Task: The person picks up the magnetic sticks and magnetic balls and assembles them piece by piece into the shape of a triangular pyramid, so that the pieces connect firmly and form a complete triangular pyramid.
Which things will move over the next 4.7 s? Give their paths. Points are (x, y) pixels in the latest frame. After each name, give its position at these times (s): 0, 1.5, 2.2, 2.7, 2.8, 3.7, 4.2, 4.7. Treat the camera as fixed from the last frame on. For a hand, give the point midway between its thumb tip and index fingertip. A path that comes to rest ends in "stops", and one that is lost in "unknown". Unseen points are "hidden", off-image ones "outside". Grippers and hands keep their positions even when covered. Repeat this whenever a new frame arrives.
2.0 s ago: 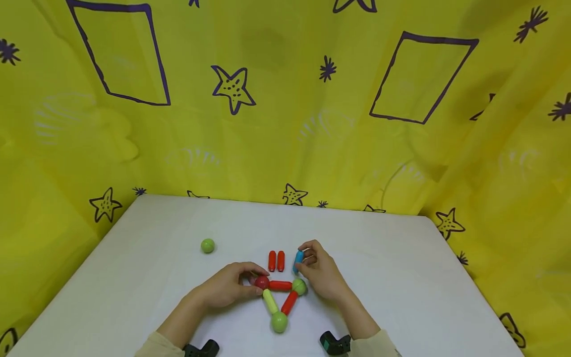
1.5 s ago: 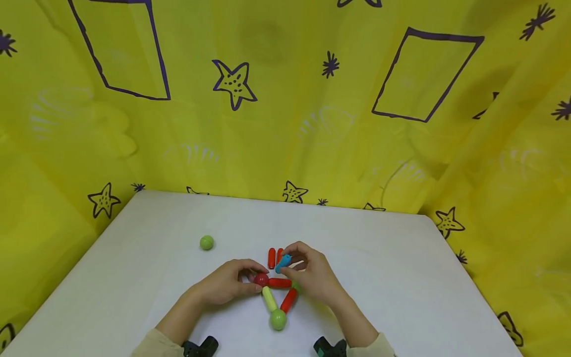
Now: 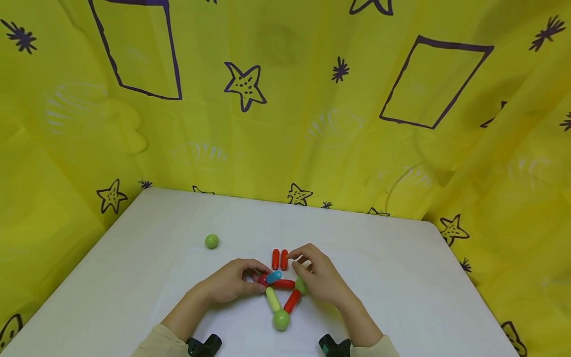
red magnetic stick: (285, 260) (305, 260) (300, 270) (297, 279) stops
right hand: (294, 263) (311, 266) (303, 278) (300, 285) stops

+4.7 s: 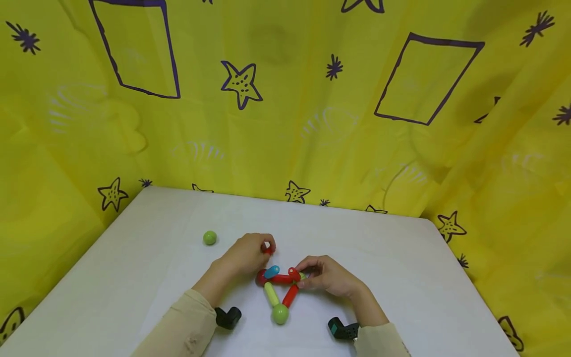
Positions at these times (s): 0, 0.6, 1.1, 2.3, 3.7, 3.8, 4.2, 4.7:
red magnetic stick: (266, 247) (258, 258) (279, 288) (283, 292) stops
left hand: (274, 256) (263, 266) (285, 296) (276, 271) (232, 236) (227, 234) (220, 237) (221, 241)

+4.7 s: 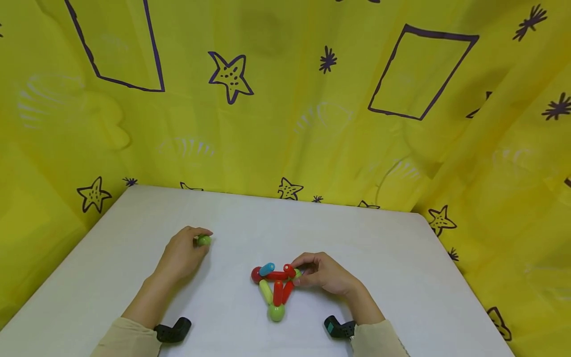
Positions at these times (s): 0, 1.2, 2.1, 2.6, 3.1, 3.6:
green magnetic ball: (203, 240) (245, 242) (275, 261) (279, 261) stops
left hand: (212, 242) (256, 245) (287, 264) (291, 265) stops

